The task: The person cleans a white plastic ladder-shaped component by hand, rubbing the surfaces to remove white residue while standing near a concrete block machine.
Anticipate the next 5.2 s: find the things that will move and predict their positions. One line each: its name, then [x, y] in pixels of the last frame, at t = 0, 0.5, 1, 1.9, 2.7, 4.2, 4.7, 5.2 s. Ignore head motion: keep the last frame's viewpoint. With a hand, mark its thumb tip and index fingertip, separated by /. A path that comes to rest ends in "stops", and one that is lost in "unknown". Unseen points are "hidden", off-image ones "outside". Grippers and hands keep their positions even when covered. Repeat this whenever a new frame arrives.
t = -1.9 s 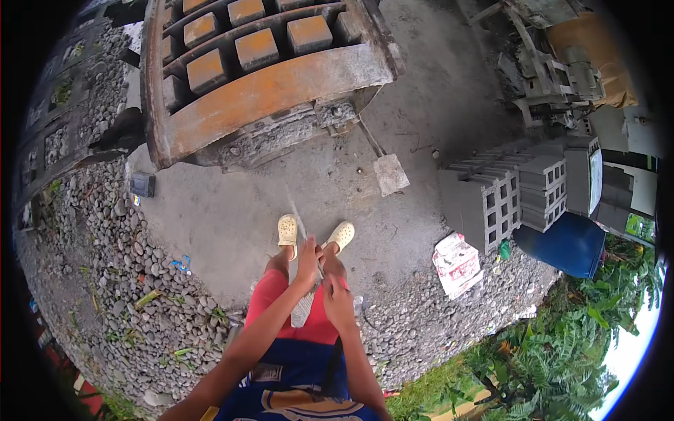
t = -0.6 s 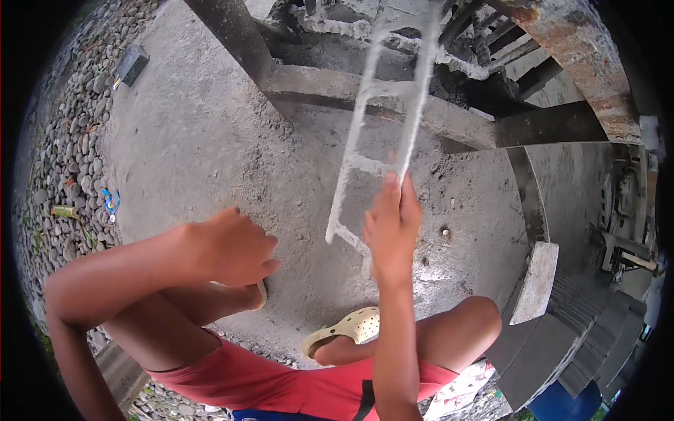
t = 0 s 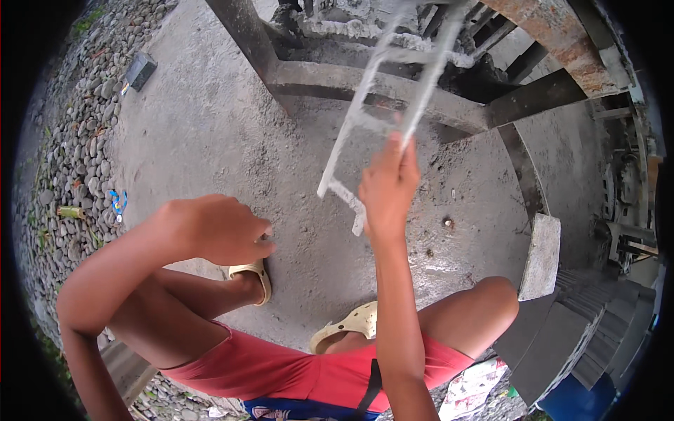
white ladder-shaped frame: [388, 100] [382, 102] [375, 103] [376, 64] [334, 64] [424, 135] [404, 246] [450, 151]
left hand: [265, 247]/[250, 233] [291, 271]/[272, 264] [291, 321]/[279, 315] [296, 351]/[292, 343] [296, 351]/[300, 339] [286, 344]/[285, 331] [288, 321]/[295, 316] [309, 334]/[309, 325]
right hand: [405, 132]/[408, 112] [393, 123]/[385, 110] [393, 128]/[387, 115] [375, 86]/[366, 79] [345, 75]/[331, 80] [424, 210]/[416, 198] [449, 161]/[435, 175] [456, 181]/[449, 174]

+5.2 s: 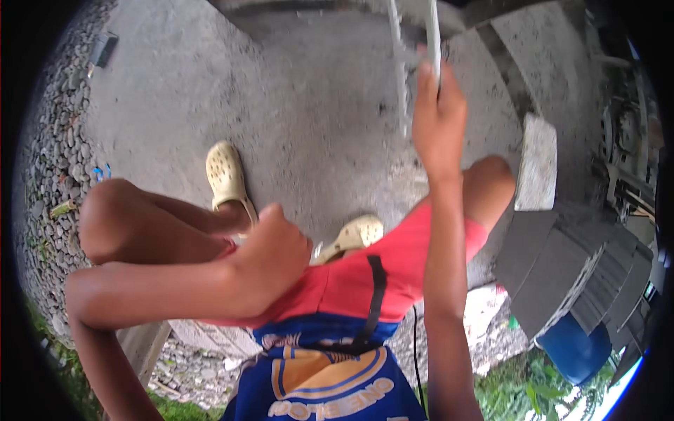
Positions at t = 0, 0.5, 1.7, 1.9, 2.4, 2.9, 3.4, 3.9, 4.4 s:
white ladder-shaped frame: [416, 37] outside outside outside outside outside outside outside outside
left hand: [283, 257]/[282, 247] [293, 258]/[291, 248] [285, 276]/[288, 258] [268, 267]/[275, 247] [280, 277]/[288, 262] [266, 278]/[275, 257] [266, 283]/[274, 267] [267, 269]/[270, 254] [271, 265]/[275, 252]
right hand: [427, 67]/[419, 63] [415, 35]/[413, 28] [438, 0]/outside outside outside outside/[419, 1] outside [465, 53]/[465, 53] [466, 53]/[471, 52]

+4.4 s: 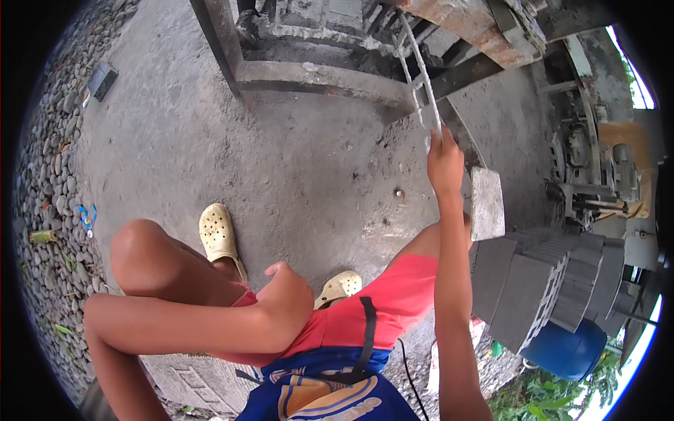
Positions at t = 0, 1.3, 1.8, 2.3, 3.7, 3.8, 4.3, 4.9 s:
white ladder-shaped frame: [419, 82] [427, 80] [429, 76] [395, 96] [315, 73] [320, 66] [316, 77] [318, 78]
left hand: [286, 308]/[288, 298] [282, 309]/[284, 298] [275, 314]/[276, 303] [284, 313]/[284, 300] [287, 83]/[291, 107] [290, 84]/[291, 106] [286, 106]/[292, 126] [283, 95]/[289, 115]
right hand: [435, 130]/[438, 128] [444, 124]/[443, 119] [433, 124]/[428, 127] [407, 128]/[401, 127] [347, 81]/[331, 99] [348, 81]/[332, 98] [351, 95]/[335, 115] [348, 96]/[332, 110]

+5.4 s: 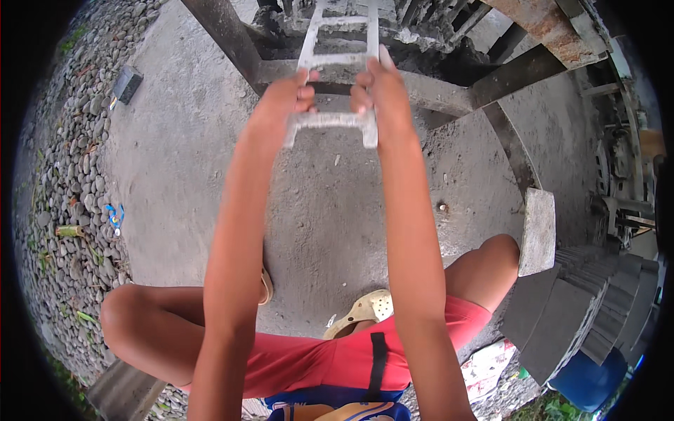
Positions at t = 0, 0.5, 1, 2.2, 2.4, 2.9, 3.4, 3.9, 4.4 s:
white ladder-shaped frame: [340, 53] [336, 41] [340, 77] [354, 53] [361, 60] [356, 63] [338, 65] [333, 83] [342, 83]
left hand: [305, 71]/[316, 78] [300, 49]/[318, 55] [303, 95]/[313, 98] [336, 3]/[342, 4] [349, 36]/[352, 44] [338, 45]/[348, 56] [316, 70]/[327, 76] [292, 113]/[309, 114] [295, 117]/[310, 123]
right hand: [371, 60]/[366, 51] [372, 62]/[380, 52] [374, 100]/[376, 89] [366, 46]/[370, 55] [371, 72]/[372, 73] [368, 86]/[378, 60] [357, 94]/[374, 65] [359, 106]/[354, 110] [370, 117]/[350, 130]

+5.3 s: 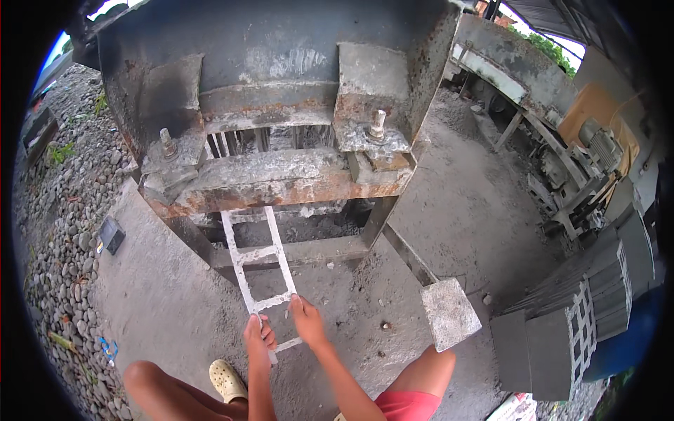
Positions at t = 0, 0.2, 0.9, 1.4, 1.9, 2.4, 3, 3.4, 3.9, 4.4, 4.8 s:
white ladder-shaped frame: [259, 268] [266, 272] [260, 297] [209, 309] hidden [225, 385] outside [176, 420] [177, 410] outside [638, 218]
long metal lever bar: hidden hidden hidden [400, 91] [400, 91] [400, 91] outside outside [522, 0] hidden hidden
left hand: [251, 315]/[262, 318] [259, 312]/[270, 318] [245, 328]/[252, 341] [181, 322]/[173, 328] unknown
right hand: [294, 295]/[292, 306] [298, 295]/[295, 307] [333, 340]/[337, 343] outside [495, 375]/[489, 382] outside outside outside outside unknown

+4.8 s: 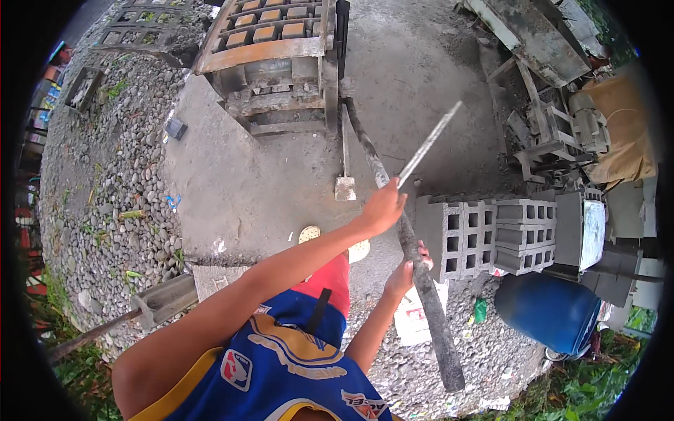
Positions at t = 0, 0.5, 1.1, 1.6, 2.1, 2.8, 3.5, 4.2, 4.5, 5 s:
white ladder-shaped frame: [424, 151] [427, 224] [410, 237] [387, 248] [312, 217] [309, 248] [294, 247] [306, 269] [313, 251] [330, 209]
long metal lever bar: [402, 223] [403, 223] [416, 198] [391, 198] [379, 214] [363, 220] [365, 228] [367, 201] stops
left hand: [402, 193]/[395, 180] [411, 233]/[415, 225] [392, 258]/[398, 248] [368, 255]/[373, 248] [292, 237]/[291, 228] [285, 268]/[284, 260] [280, 271]/[279, 268] [291, 289]/[283, 286] [303, 284]/[296, 278] [320, 251]/[318, 240]
right hand: [407, 258]/[422, 253] [382, 272]/[399, 268] [377, 316]/[391, 313] [361, 315]/[371, 317] [353, 305]/[361, 306] [352, 294]/[356, 294] [351, 290]/[357, 288] [344, 292]/[348, 293] [324, 260]/[320, 261] [317, 227]/[312, 222]

